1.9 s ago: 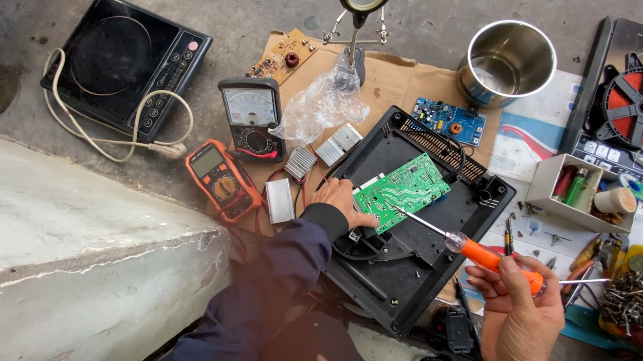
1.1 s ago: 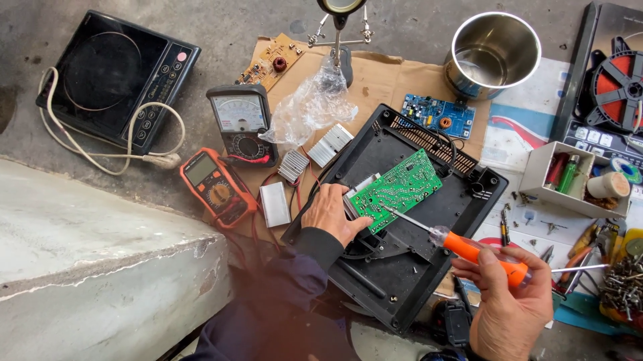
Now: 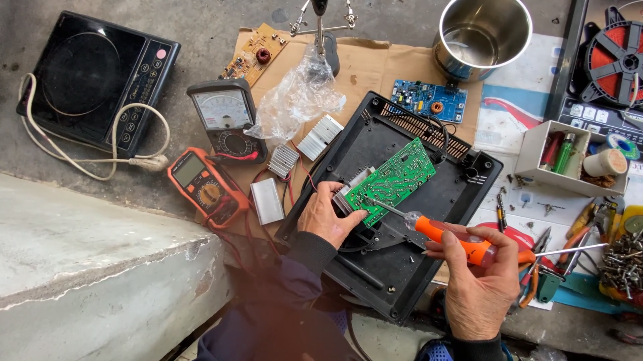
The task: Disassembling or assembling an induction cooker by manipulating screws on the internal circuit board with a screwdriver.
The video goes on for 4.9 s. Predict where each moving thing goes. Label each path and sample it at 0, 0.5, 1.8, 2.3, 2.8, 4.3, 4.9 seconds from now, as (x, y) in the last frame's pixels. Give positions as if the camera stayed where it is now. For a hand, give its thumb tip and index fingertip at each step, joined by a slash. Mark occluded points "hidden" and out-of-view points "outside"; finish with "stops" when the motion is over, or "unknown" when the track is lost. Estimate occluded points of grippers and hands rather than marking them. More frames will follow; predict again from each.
orange screwdriver with clear collar: (427, 227) (419, 227) (396, 220) (390, 226) (391, 220) (399, 220) (403, 220)
right hand: (448, 241)/(474, 234) (435, 242)/(463, 234) (406, 227)/(443, 231) (403, 242)/(420, 225) (399, 231)/(422, 208) (405, 235)/(408, 204) (406, 218)/(427, 198)

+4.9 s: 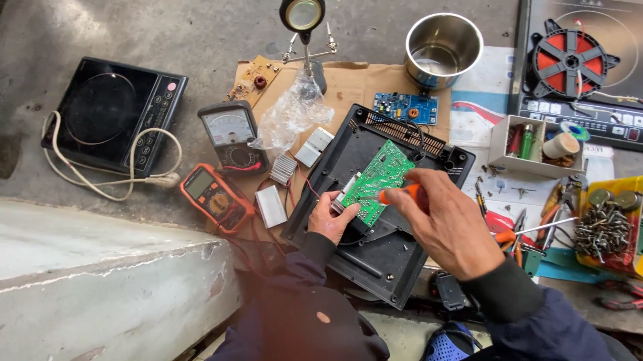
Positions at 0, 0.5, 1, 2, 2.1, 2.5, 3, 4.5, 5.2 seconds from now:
orange screwdriver with clear collar: (389, 197) (389, 196) (393, 196) (394, 219) (393, 213) (388, 194) (397, 199) (400, 204) (399, 210)
left hand: (361, 208)/(343, 195) (356, 209)/(341, 196) (361, 207)/(343, 195) (357, 204)/(343, 193) (355, 203)/(345, 192) (350, 204)/(341, 187) (343, 182)/(342, 187) (355, 181)/(360, 174) (357, 181)/(360, 173)
right hand: (390, 192)/(407, 178) (403, 209)/(405, 180) (403, 205)/(404, 184) (407, 233)/(399, 209) (400, 226)/(396, 199) (396, 206)/(391, 175) (406, 213)/(402, 190) (411, 216)/(404, 202) (407, 223)/(412, 209)

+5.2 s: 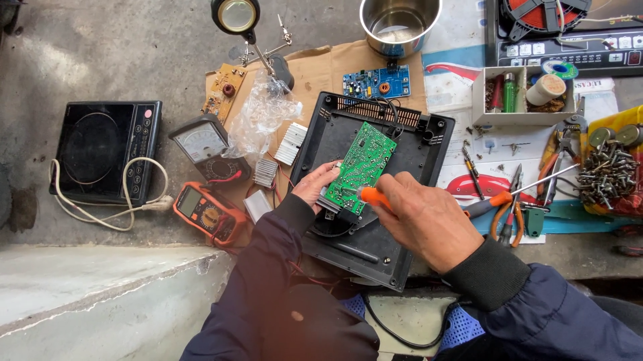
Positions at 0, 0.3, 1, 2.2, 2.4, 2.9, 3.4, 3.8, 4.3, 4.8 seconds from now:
green circuit board with heatsink: (359, 170) (359, 169) (355, 168) (354, 175) (353, 176) (349, 176) stops
orange screwdriver with clear collar: (370, 196) (375, 195) (403, 228) (410, 240) (408, 240) (406, 243) (410, 245) (401, 237) (401, 233) (402, 239)
left hand: (339, 170)/(342, 160) (341, 169)/(343, 159) (344, 211)/(338, 171) (342, 216)/(339, 176) (341, 215)/(339, 176) (340, 215)/(334, 176) stops
right hand: (380, 208)/(382, 192) (383, 206)/(392, 192) (408, 247)/(400, 216) (409, 252)/(411, 245) (408, 251)/(410, 249) (407, 254)/(407, 249) (411, 252)/(407, 252) (403, 252)/(402, 224) (400, 248)/(401, 222) (400, 242)/(395, 237)

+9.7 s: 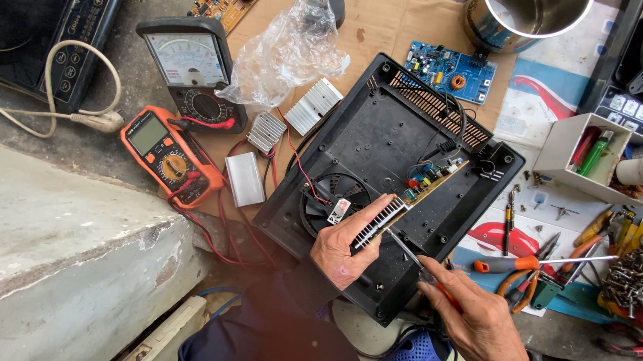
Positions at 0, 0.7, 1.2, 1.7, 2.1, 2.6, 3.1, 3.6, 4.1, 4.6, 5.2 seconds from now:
right hand: (427, 295)/(422, 263) (428, 294)/(424, 264) (429, 291)/(424, 265) (429, 290)/(423, 266) (428, 288)/(419, 265) (429, 292)/(426, 267) (432, 300)/(438, 258) (430, 298)/(439, 267) (429, 296)/(434, 269) stops

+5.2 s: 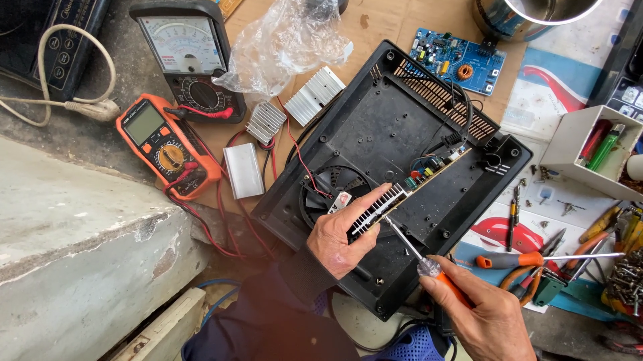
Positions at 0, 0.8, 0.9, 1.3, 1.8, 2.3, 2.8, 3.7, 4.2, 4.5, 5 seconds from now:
green circuit board with heatsink: (408, 190) (407, 189) (407, 188) (407, 181) (402, 173) (404, 176) (409, 185) (405, 185) (422, 185) (433, 179) (412, 197)
orange screwdriver with clear collar: (430, 269) (429, 268) (430, 270) (435, 271) (424, 259) (423, 261) (430, 274) (424, 271) (424, 273) (411, 276) (394, 273)
left hand: (372, 234)/(385, 186) (370, 233)/(383, 187) (371, 233)/(382, 187) (372, 219)/(372, 179) (362, 211)/(360, 177) (365, 216)/(362, 180) (372, 231)/(379, 186) (366, 231)/(376, 187) (365, 224)/(392, 182) (368, 213)/(398, 171) (350, 200)/(380, 185)
right hand: (428, 289)/(432, 265) (428, 284)/(431, 269) (432, 286)/(434, 275) (443, 295)/(445, 283) (431, 280)/(435, 257) (432, 287)/(436, 259) (433, 292)/(446, 268) (432, 286)/(428, 281) (424, 301)/(428, 273) (405, 306)/(416, 274) (389, 298)/(403, 269)

